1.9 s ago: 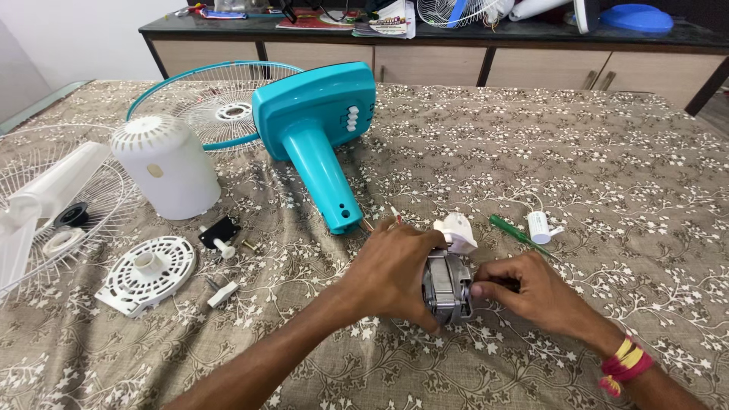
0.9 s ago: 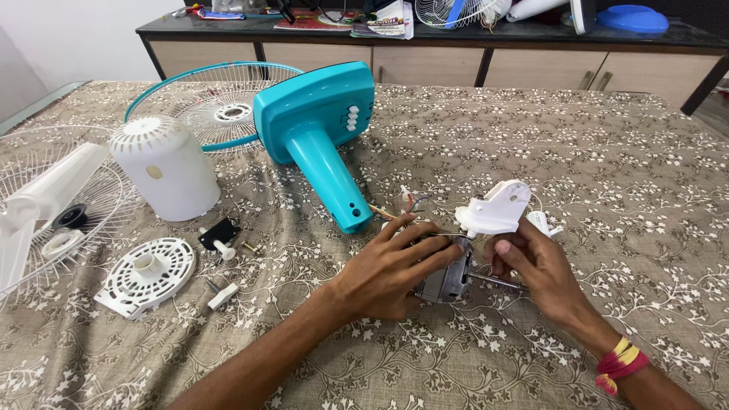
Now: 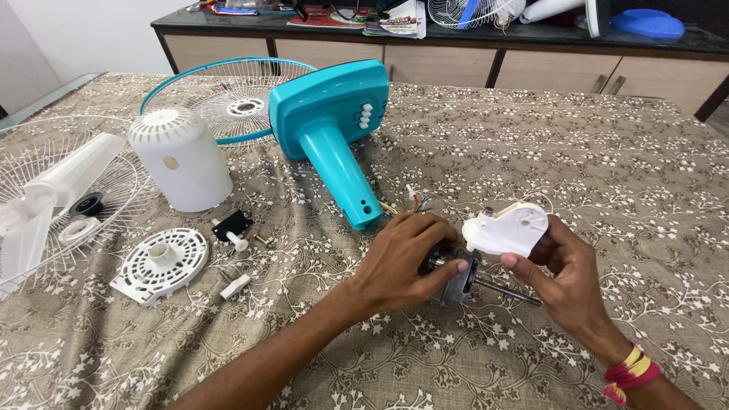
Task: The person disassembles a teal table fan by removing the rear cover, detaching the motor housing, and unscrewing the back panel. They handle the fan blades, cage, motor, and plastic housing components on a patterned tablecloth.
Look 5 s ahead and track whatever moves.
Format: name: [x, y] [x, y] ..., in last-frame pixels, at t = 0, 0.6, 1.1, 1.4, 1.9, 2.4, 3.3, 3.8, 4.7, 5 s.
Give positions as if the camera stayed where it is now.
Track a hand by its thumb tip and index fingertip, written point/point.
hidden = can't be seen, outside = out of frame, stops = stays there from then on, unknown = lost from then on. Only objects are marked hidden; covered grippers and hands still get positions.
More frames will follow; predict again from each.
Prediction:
grey metal fan motor with white bracket: [449, 273] [448, 272] [443, 275] [443, 274] [442, 268] [440, 268] [443, 271] [442, 273] [436, 268] [434, 267]
left hand: [464, 268]/[452, 244] [466, 273]/[445, 248] [441, 241]/[443, 234] [438, 239]/[443, 232] [425, 239]/[438, 224] [422, 239]/[439, 219] [449, 251]/[448, 218] [461, 243]/[459, 218] [425, 200]/[437, 194] [407, 193]/[417, 189]
right hand: [505, 258]/[515, 221] [499, 274]/[524, 261] [484, 284]/[495, 261] [485, 265]/[505, 241] [461, 230]/[471, 211] [459, 232]/[462, 218] [490, 223]/[488, 212] [492, 233]/[487, 215] [491, 236]/[490, 214] [479, 240]/[477, 208]

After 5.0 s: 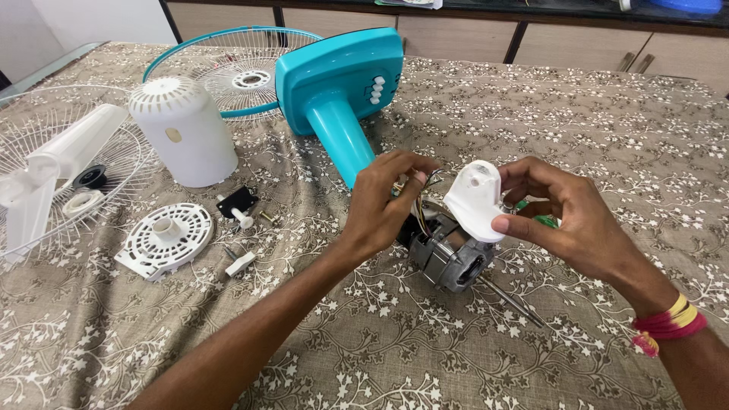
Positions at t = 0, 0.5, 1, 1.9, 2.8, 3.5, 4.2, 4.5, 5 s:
left hand: [422, 174]/[433, 170] [419, 185]/[437, 190] [408, 282]/[438, 186] [452, 198]/[448, 164] [490, 266]/[478, 167] [456, 244]/[456, 188] [412, 228]/[423, 194] [411, 226]/[425, 196] [418, 220]/[426, 195]
right hand: [497, 226]/[496, 192] [494, 228]/[495, 189] [490, 222]/[494, 171] [494, 239]/[515, 166] [511, 225]/[518, 173] [535, 191]/[504, 201] [507, 228]/[487, 222] [505, 225]/[485, 208] [482, 237]/[465, 212]

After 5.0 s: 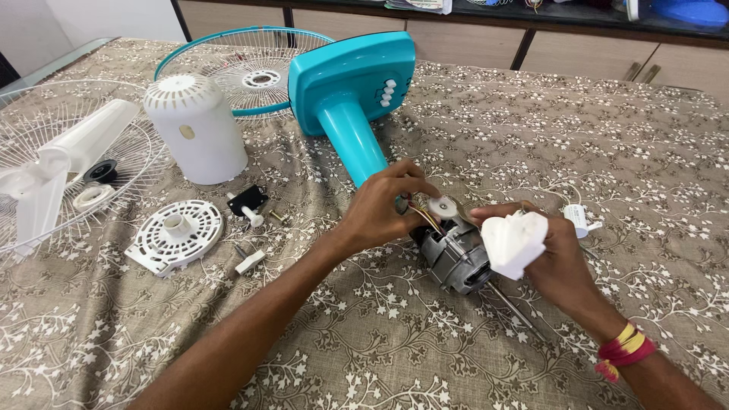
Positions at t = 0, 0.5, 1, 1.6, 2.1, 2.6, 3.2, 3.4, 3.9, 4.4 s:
grey metal fan motor with white bracket: [457, 255] [456, 256] [451, 256] [442, 251] [454, 238] [450, 238] [457, 225] [456, 224] [454, 232] [456, 231]
left hand: [427, 223]/[436, 198] [430, 224]/[455, 183] [436, 227]/[450, 200] [373, 168]/[382, 145] [409, 183]/[413, 181] [413, 171]/[402, 172] [411, 185]/[402, 170] [404, 183]/[398, 169] [387, 233]/[395, 188] [386, 228]/[394, 187]
right hand: [492, 242]/[475, 216] [485, 248]/[473, 224] [487, 298]/[467, 221] [434, 289]/[451, 232] [455, 274]/[444, 224] [445, 286]/[426, 238] [455, 254]/[440, 213] [436, 240]/[445, 204] [422, 245]/[465, 211] [430, 237]/[454, 212]

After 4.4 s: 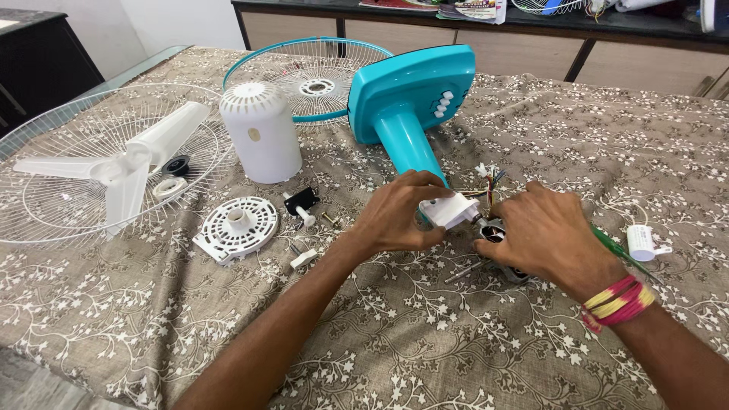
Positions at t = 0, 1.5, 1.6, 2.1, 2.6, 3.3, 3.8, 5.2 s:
grey metal fan motor with white bracket: [506, 244] [520, 246] [515, 244] [510, 249] [510, 248] [512, 248] [515, 249] [550, 261]
teal fan base with neck: [407, 114] [400, 107] [395, 107] [395, 103] [397, 106] [399, 106] [402, 107] [403, 115]
left hand: [434, 235]/[444, 196] [401, 160]/[404, 162] [398, 152]/[409, 149] [408, 153]/[394, 134] [437, 179]/[389, 137] [440, 186]/[396, 145] [439, 185]/[407, 158] [440, 185]/[411, 157]
right hand: [479, 248]/[504, 225] [489, 244]/[512, 221] [488, 243]/[510, 223] [480, 245]/[519, 233] [480, 247]/[516, 234] [486, 253]/[509, 228] [491, 256]/[507, 225] [555, 258]/[510, 246]

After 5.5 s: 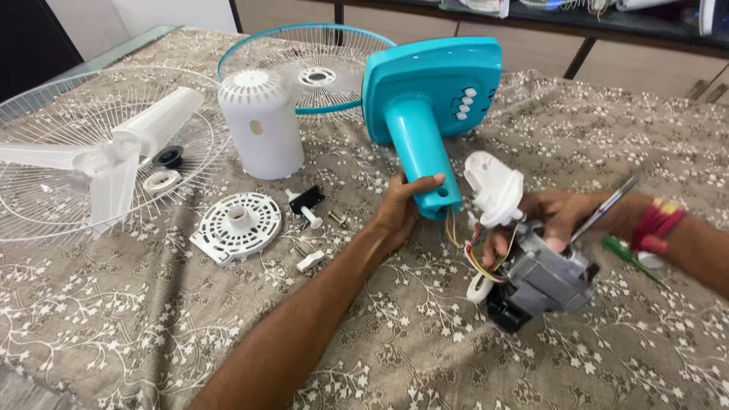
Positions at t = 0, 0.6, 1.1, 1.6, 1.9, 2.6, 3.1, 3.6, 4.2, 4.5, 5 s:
grey metal fan motor with white bracket: [542, 278] [528, 276] [523, 272] [512, 260] [507, 257] [507, 263] [508, 264] [513, 270] [514, 278] stops
teal fan base with neck: [426, 112] [424, 108] [424, 105] [425, 105] [424, 105] [425, 107] [423, 110] [425, 108] [372, 107] [376, 107] [398, 107]
left hand: [439, 180]/[431, 159] [430, 169]/[430, 165] [418, 162]/[438, 155] [413, 166]/[439, 157] [413, 159]/[437, 159] [405, 156]/[431, 160] [390, 154]/[414, 159] [399, 155]/[411, 169] [394, 156]/[384, 165] [415, 159]/[388, 165] [460, 189]/[412, 160]
right hand: [556, 253]/[505, 254] [554, 249]/[504, 239] [549, 247]/[495, 236] [514, 218]/[487, 208] [501, 203]/[495, 203] [464, 220]/[476, 191] [472, 217]/[467, 205] [474, 227]/[464, 217] [483, 221]/[482, 213] [476, 227]/[477, 218] [482, 225]/[484, 214]

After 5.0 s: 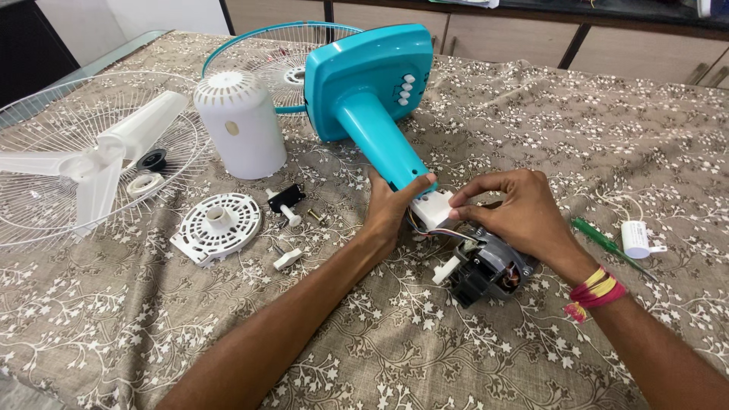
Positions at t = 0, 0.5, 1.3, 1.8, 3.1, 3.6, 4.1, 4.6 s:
left hand: [431, 180]/[390, 155] [439, 204]/[382, 155] [403, 167]/[384, 160] [403, 164]/[406, 164] [410, 198]/[404, 167] [410, 171]/[407, 168] [411, 173]/[407, 174] [424, 186]/[417, 181]
right hand: [454, 215]/[457, 204] [583, 139]/[572, 137] [480, 314]/[489, 214] [474, 305]/[487, 212] [447, 225]/[438, 191] [448, 219]/[445, 197] [447, 221]/[471, 186] [449, 221]/[478, 181]

